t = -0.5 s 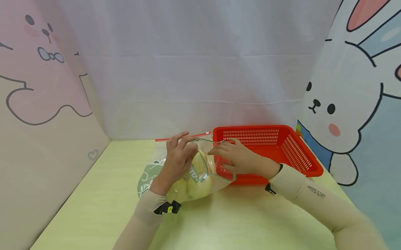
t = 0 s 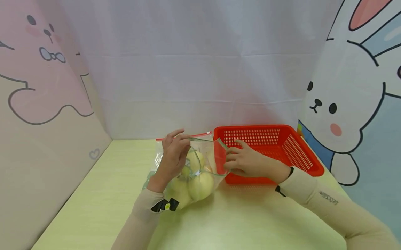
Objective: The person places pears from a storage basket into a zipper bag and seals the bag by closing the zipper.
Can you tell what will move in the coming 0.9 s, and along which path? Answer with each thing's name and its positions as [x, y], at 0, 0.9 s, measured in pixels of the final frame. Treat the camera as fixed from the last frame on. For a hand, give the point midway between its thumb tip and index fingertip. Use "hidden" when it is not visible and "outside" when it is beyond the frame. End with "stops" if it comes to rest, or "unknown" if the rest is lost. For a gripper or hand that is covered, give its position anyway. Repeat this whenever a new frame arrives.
clear green-zipper bag of pears: [191, 174] [193, 163]
left hand: [189, 145] [173, 122]
right hand: [228, 170] [228, 131]

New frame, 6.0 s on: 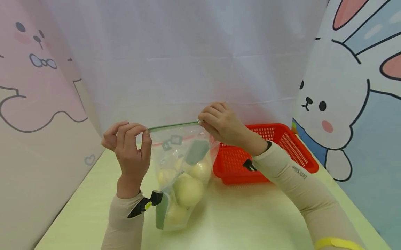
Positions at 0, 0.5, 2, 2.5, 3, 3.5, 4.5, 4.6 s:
clear green-zipper bag of pears: hidden [176, 169] [172, 159] [174, 159] [177, 162] [176, 170] [177, 179] [177, 180]

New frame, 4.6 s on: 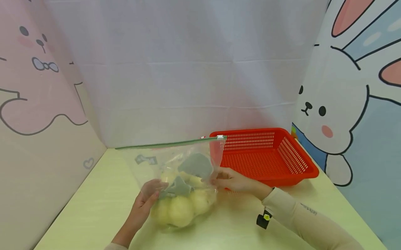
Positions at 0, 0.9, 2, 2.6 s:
clear green-zipper bag of pears: [179, 183] [164, 179] [134, 179] [139, 178]
left hand: [158, 186] [137, 176] [108, 171] [117, 167]
right hand: [207, 178] [196, 170] [163, 169] [166, 169]

